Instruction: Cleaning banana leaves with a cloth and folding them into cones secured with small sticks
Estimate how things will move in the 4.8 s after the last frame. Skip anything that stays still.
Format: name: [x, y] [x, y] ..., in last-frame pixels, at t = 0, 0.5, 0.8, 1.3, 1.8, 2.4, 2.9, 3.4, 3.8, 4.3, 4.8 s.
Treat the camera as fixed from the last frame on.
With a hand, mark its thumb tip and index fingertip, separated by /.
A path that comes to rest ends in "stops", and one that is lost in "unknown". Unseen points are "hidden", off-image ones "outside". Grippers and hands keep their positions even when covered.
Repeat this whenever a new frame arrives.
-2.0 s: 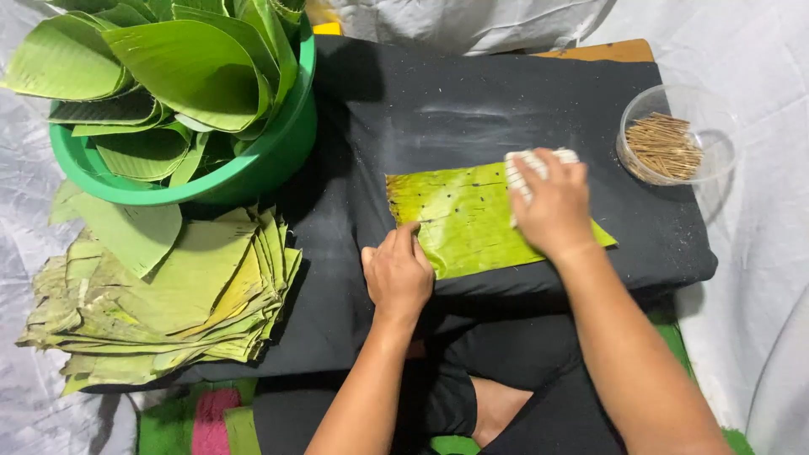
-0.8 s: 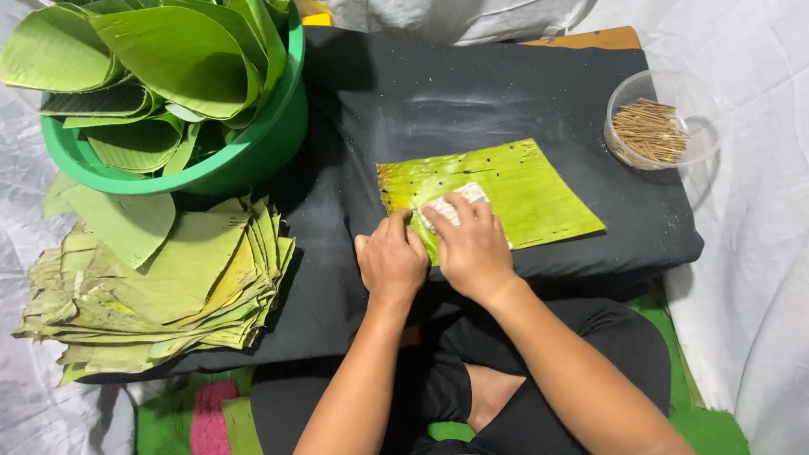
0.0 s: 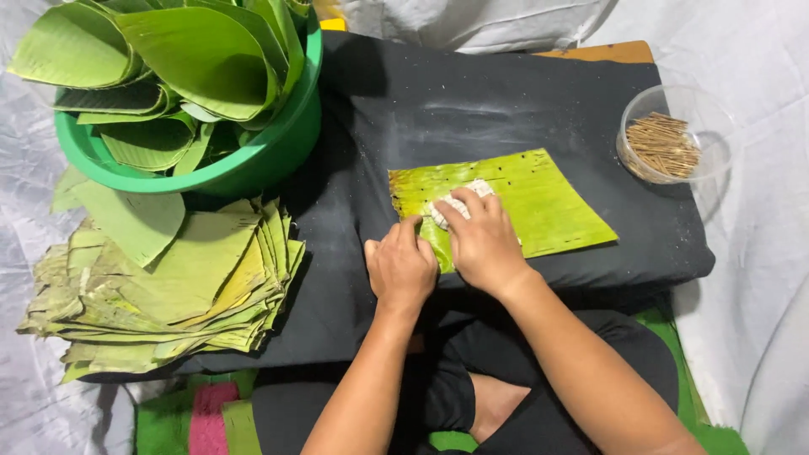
white checked cloth: [460, 202] [536, 155] [473, 186] [609, 199] [632, 214] stops
black-speckled banana leaf: [503, 205] [489, 212] [505, 206] [494, 209] [487, 213] [513, 213] [487, 214] [487, 219] [486, 269] [508, 305] [525, 299]
left hand: [416, 238]/[420, 220] [416, 240]/[421, 220] [417, 242]/[422, 221] [416, 238]/[414, 222] [395, 251]/[406, 221] [411, 217]/[404, 203] [415, 225]/[401, 215] [411, 217]/[395, 190] [433, 212]/[461, 207] [509, 241]/[515, 243] [472, 360]/[499, 293]
right hand: [451, 229]/[438, 208] [539, 171]/[533, 149] [461, 210]/[454, 186] [584, 237]/[593, 201] [592, 240]/[583, 224] [618, 181]/[633, 165] [559, 227]/[598, 169] [575, 188]/[555, 165] [543, 255]/[523, 258] [537, 259]/[530, 280] [555, 255]/[527, 243]

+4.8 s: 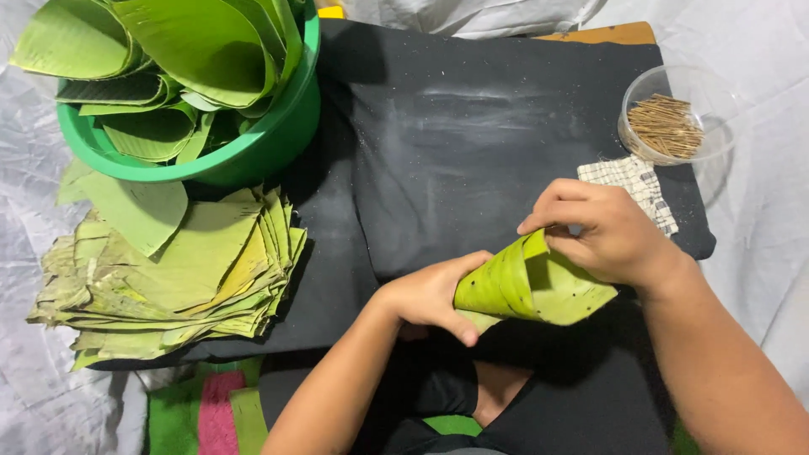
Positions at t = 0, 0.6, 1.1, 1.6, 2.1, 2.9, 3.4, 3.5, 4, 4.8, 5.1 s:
black-speckled banana leaf: [525, 286] [520, 227] [529, 227] [534, 202] [576, 76] [575, 73] [583, 66] [577, 71] [588, 71] [596, 70] [606, 68]
small wooden stick: hidden hidden hidden hidden hidden hidden [647, 123] [614, 121] [592, 125] [597, 120] [598, 122]
left hand: [472, 346]/[499, 281] [478, 255]/[508, 238] [491, 257]/[516, 240] [503, 246]/[528, 228] [555, 107]/[569, 92] [552, 101]/[561, 91] [557, 96]/[579, 105] [550, 100]/[565, 89] [563, 106]/[578, 94] [559, 104]/[582, 95] [568, 101]/[590, 91]
right hand: [555, 242]/[527, 230] [564, 216]/[571, 188] [595, 199]/[586, 177] [526, 248]/[598, 182] [661, 154]/[659, 144] [661, 134]/[657, 144] [655, 123]/[646, 112] [625, 131]/[619, 124] [603, 130]/[598, 127] [612, 122]/[606, 120] [607, 118]/[603, 122]

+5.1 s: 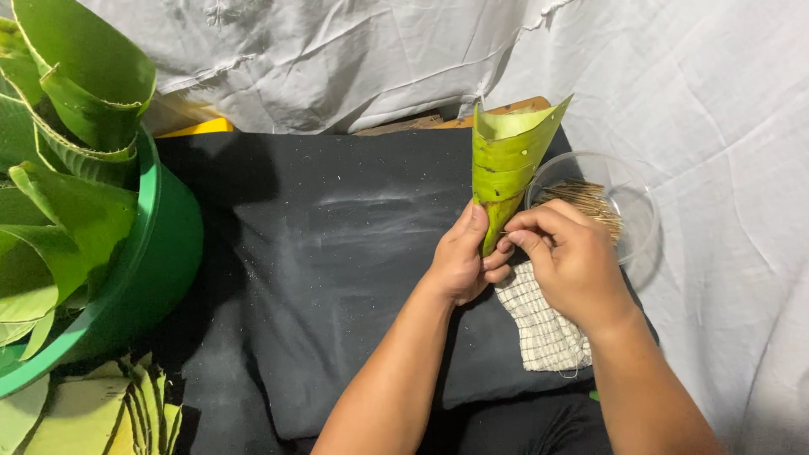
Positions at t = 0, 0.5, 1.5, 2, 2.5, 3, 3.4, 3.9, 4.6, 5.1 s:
black-speckled banana leaf: [508, 162] [513, 164] [521, 169] [520, 204] [421, 348] [266, 348] [159, 275] [188, 241] [97, 263] [97, 263]
left hand: [474, 201]/[500, 182] [481, 205]/[509, 188] [492, 218]/[515, 184] [483, 259]/[502, 221] [409, 443]/[413, 393] [245, 438]/[191, 386] [177, 345]/[1, 322] [189, 303]/[187, 293] [266, 383]/[251, 364] [276, 375]/[264, 354]
right hand: [511, 228]/[508, 233] [506, 230]/[510, 230] [516, 225]/[523, 244] [511, 259]/[564, 183] [440, 385]/[486, 278] [319, 396]/[269, 373] [194, 321]/[112, 310] [224, 290]/[181, 275] [289, 337]/[287, 325] [284, 335]/[295, 327]

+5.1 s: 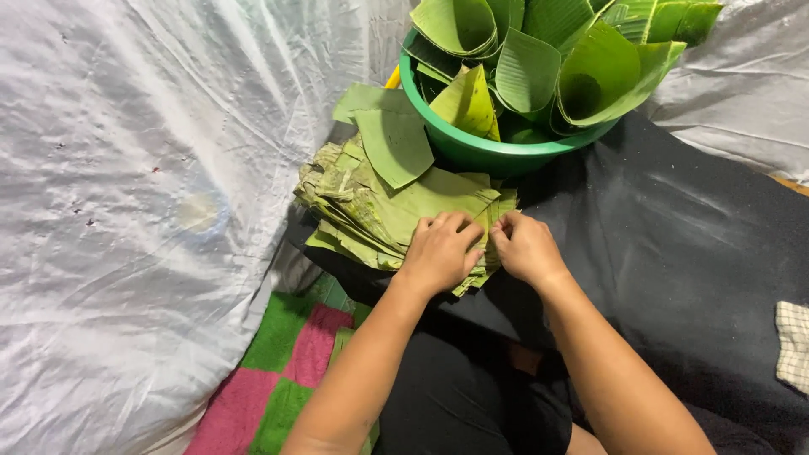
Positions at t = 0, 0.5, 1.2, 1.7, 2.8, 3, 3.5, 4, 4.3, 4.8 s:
white checked cloth: [794, 344] [794, 344] [794, 344] [794, 344] [793, 363] [790, 369] outside [634, 292] [749, 333] [630, 270]
long weathered banana leaf: [498, 215] [486, 229] [514, 249] [574, 265] [657, 318] [660, 322] [663, 310] [675, 313] [657, 307] [621, 286]
left hand: [480, 252]/[478, 234] [474, 244]/[476, 235] [442, 239]/[436, 232] [432, 237]/[425, 234] [573, 314]/[573, 247] [578, 310]/[576, 242] [580, 306]/[572, 238] [581, 300]/[574, 238] [587, 297]/[580, 239] [582, 295]/[572, 235]
right hand: [496, 234]/[498, 235] [520, 248]/[516, 246] [579, 279]/[577, 273] [676, 308]/[667, 293] [794, 369]/[794, 355] [747, 381]/[784, 358] outside [605, 304]/[621, 283] [732, 348]/[746, 326] [619, 276]/[616, 255]

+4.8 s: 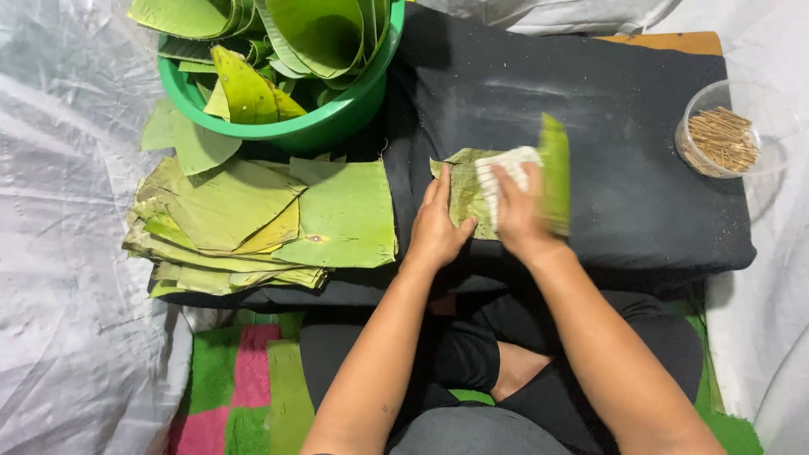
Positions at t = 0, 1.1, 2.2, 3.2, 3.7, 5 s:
white checked cloth: [506, 177] [631, 156] [679, 196] [657, 211] stops
long weathered banana leaf: [506, 196] [546, 198] [553, 198] [523, 282] [226, 228] [233, 215]
short pale green banana leaf: [341, 214] [341, 214] [341, 214] [341, 214] hidden [373, 201]
left hand: [474, 220]/[445, 165] [476, 225]/[445, 168] [463, 216]/[442, 168] [438, 299]/[425, 261] [163, 210]/[150, 203] [308, 219]/[294, 208]
right hand: [500, 187]/[492, 166] [617, 183]/[621, 159] [640, 214]/[654, 193] [639, 195]/[644, 195] [369, 179]/[381, 162] [414, 180]/[413, 176]

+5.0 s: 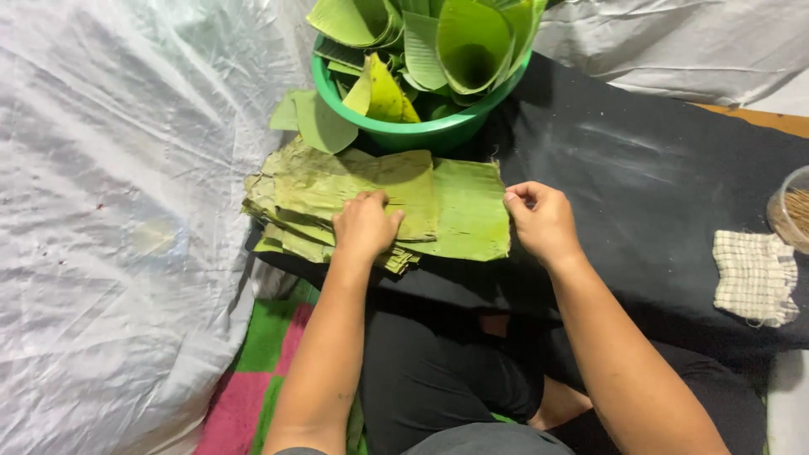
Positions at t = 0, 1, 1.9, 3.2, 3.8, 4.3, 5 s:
white checked cloth: [755, 277] [755, 277] [755, 277] [754, 257] [649, 249] [580, 189] [595, 210]
long weathered banana leaf: [351, 192] [342, 174] stops
short pale green banana leaf: [465, 210] [460, 206] [475, 217] [609, 237] [598, 232] [623, 242] [625, 247]
left hand: [399, 214]/[386, 202] [470, 233]/[466, 233] [528, 271]/[515, 257] [551, 225]/[549, 221] [553, 229]/[546, 225] [548, 231]/[544, 226] [555, 234]/[555, 231]
right hand: [505, 200]/[505, 197] [492, 216]/[492, 187] [526, 220]/[530, 209] [742, 269]/[754, 246] [628, 256]/[638, 237] [550, 214]/[540, 189] [568, 230]/[555, 210]

